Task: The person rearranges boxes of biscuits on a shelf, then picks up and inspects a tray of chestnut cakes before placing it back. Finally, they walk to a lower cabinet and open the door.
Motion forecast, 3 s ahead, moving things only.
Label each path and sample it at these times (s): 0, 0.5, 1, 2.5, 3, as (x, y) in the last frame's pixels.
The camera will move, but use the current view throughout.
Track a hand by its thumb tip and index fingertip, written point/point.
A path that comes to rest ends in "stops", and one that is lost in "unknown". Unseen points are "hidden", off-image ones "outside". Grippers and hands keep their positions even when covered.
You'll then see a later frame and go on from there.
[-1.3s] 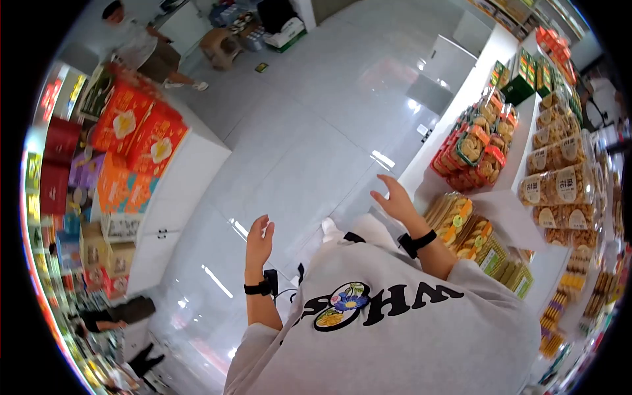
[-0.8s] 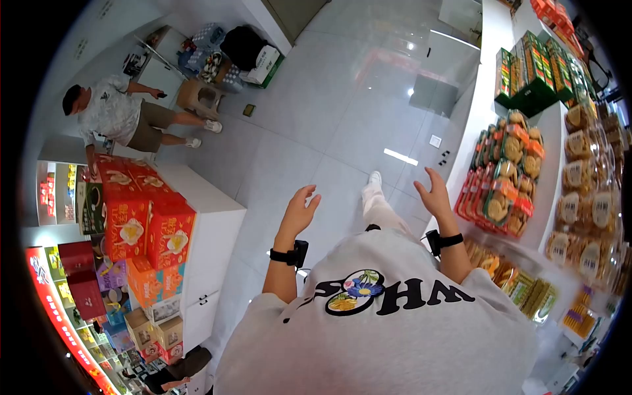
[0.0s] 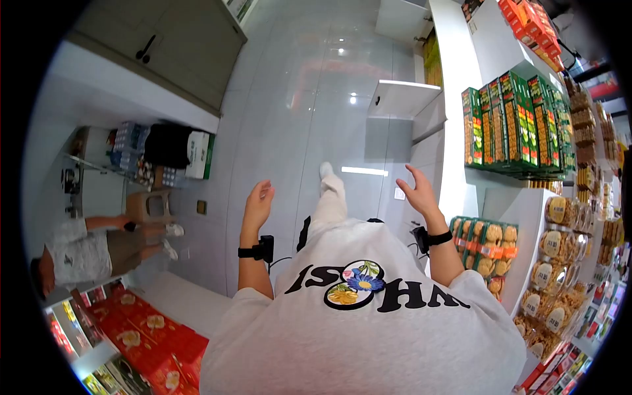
left hand: (271, 188)/(269, 181) (291, 42)/(289, 43) (309, 15)/(302, 20) (380, 1)/(378, 2) (424, 40)/(424, 43)
right hand: (399, 182)/(408, 167) (393, 64)/(402, 62) (381, 21)/(389, 30) (380, 28)/(381, 31) (431, 79)/(430, 89)

